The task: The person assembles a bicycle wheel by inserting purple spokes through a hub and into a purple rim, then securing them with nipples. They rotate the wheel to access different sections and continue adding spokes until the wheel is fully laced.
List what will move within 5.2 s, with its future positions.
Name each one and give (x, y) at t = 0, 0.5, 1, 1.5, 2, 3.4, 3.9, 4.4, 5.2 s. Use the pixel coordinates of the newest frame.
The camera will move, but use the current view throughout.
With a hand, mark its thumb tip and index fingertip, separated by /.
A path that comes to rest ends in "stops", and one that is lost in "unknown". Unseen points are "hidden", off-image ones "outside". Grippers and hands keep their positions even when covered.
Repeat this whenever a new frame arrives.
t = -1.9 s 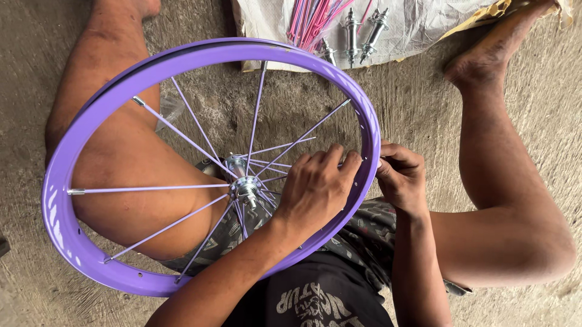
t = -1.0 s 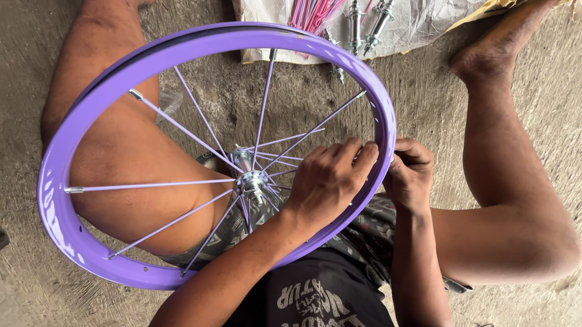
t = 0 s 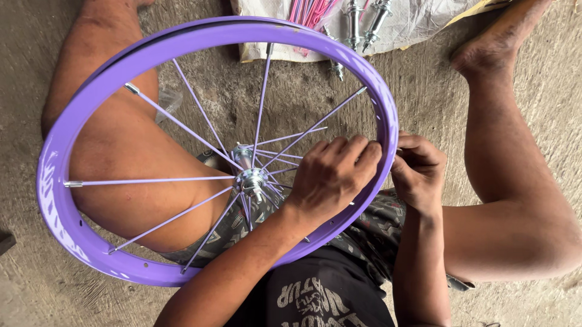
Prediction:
left hand: (373, 158)/(369, 148) (367, 156)/(367, 142) (364, 160)/(364, 149) (367, 158)/(363, 145) (366, 162)/(365, 148) (356, 158)/(360, 144) stops
right hand: (390, 157)/(388, 146) (387, 156)/(388, 135) (386, 156)/(388, 137) (384, 156)/(387, 136) (384, 157)/(386, 137) (383, 160)/(379, 145) stops

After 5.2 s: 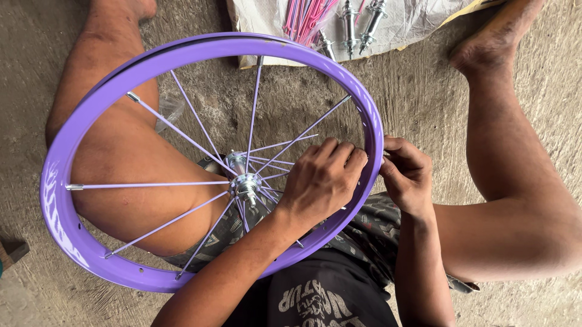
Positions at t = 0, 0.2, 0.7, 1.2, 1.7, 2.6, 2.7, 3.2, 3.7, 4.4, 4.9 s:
purple spoked bicycle wheel: (214, 163) (214, 163) (215, 163) (224, 165) (227, 165) (230, 163) (232, 163) (249, 169) (281, 167) (286, 163) (310, 145)
left hand: (354, 162)/(357, 150) (355, 160)/(357, 149) (368, 161)/(363, 143) (350, 105)/(339, 91) (348, 105)/(342, 97) (302, 107)/(268, 89) (274, 81)/(240, 62) (296, 81)/(315, 74) (372, 99)/(372, 95) (363, 91)/(373, 84) (165, 198)/(99, 191)
right hand: (378, 160)/(375, 146) (378, 159)/(374, 145) (378, 161)/(375, 147) (378, 161)/(370, 148) (380, 164)/(374, 150) (380, 165)/(371, 152) (381, 163)/(373, 149) (396, 179)/(389, 167) (409, 204)/(409, 189) (408, 200)/(409, 184) (409, 188)/(403, 179)

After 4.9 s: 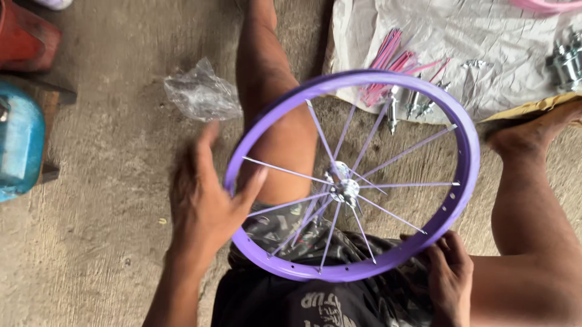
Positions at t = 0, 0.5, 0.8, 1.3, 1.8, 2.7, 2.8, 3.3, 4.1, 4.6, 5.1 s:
purple spoked bicycle wheel: (350, 176) (378, 186) (376, 194) (386, 193) (383, 179) (392, 177) (389, 178) (390, 176) (387, 171) (391, 172) (391, 169)
left hand: (257, 157)/(221, 130) (277, 191)/(271, 172) (285, 204)/(281, 189) (295, 200)/(285, 189) (286, 193)/(281, 186) (288, 199)/(283, 185) (286, 201)/(284, 181) (291, 200)/(287, 185) (294, 200)/(288, 185) (293, 202)/(289, 178) (295, 203)/(287, 185)
right hand: (431, 243)/(426, 233) (346, 205)/(346, 180) (297, 189)/(291, 177) (310, 184)/(314, 173) (306, 173)/(313, 158) (287, 244)/(279, 232) (283, 238)/(278, 227) (283, 234)/(277, 222) (310, 269)/(298, 246) (297, 274)/(292, 263) (301, 276)/(295, 265)

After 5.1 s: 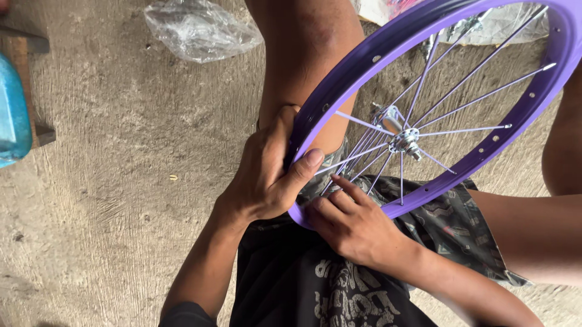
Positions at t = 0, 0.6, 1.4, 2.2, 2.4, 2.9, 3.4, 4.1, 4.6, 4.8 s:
purple spoked bicycle wheel: (436, 102) (435, 106) (423, 112) (409, 119) (409, 117) (408, 118) (408, 120) (459, 119) (466, 39) (482, 33)
left hand: (318, 151)/(305, 130) (317, 152)/(304, 124) (312, 151)/(301, 132) (307, 154)/(303, 126) (308, 153)/(301, 132) (308, 156)/(298, 138) (307, 157)/(298, 139) (334, 191)/(325, 176) (362, 175)/(368, 140) (359, 126)/(392, 73)
right hand: (323, 228)/(316, 217) (320, 230)/(313, 220) (360, 241)/(350, 227) (353, 246)/(342, 228) (356, 246)/(342, 228) (357, 248)/(348, 231) (358, 247)/(350, 230) (354, 253)/(368, 195) (368, 210)/(376, 194) (397, 211)/(406, 187)

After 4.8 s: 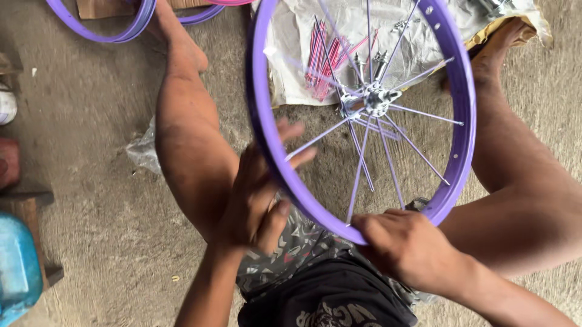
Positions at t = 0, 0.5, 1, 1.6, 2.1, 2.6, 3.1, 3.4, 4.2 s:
purple spoked bicycle wheel: (361, 102) (360, 135) (356, 186) (340, 99) (355, 106) (357, 128) (398, 205) (388, 207) (390, 110)
left hand: (283, 200)/(300, 154) (352, 144)/(366, 103) (369, 156)/(377, 154) (355, 122)/(370, 123) (363, 115)/(379, 115) (367, 137)/(381, 138) (382, 220)/(424, 221) (360, 217)/(444, 221) (405, 156)/(489, 185)
right hand: (362, 250)/(358, 227) (378, 277)/(366, 253) (428, 303)/(406, 286) (439, 74)/(458, 5) (387, 114)/(375, 106) (384, 137)/(384, 138) (439, 213)/(407, 197) (467, 201)/(421, 167) outside

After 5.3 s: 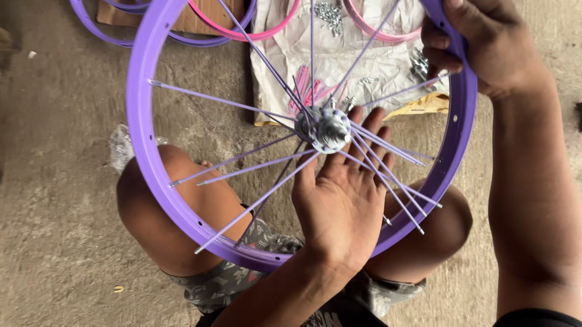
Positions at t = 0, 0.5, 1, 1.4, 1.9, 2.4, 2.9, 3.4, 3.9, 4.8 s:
purple spoked bicycle wheel: (302, 104) (309, 119) (322, 161) (340, 196) (349, 192) (344, 186) (341, 186) (340, 183) (340, 187) (339, 193)
left hand: (314, 142)/(360, 114) (352, 248)/(379, 232) (204, 75)/(200, 74) (202, 174)/(181, 162) (377, 226)/(334, 209) (360, 199)/(350, 204) (349, 197)/(352, 198) (345, 186)/(345, 178) (355, 179)/(347, 173) (333, 182)/(328, 186)
right hand: outside/(437, 28) (432, 19)/(416, 38) (406, 34)/(396, 60) (377, 76)/(377, 100) (376, 73)/(356, 87) (381, 87)/(366, 92) (417, 66)/(402, 49) (399, 103)/(397, 73) (377, 171)/(368, 152) (367, 217)/(348, 213)

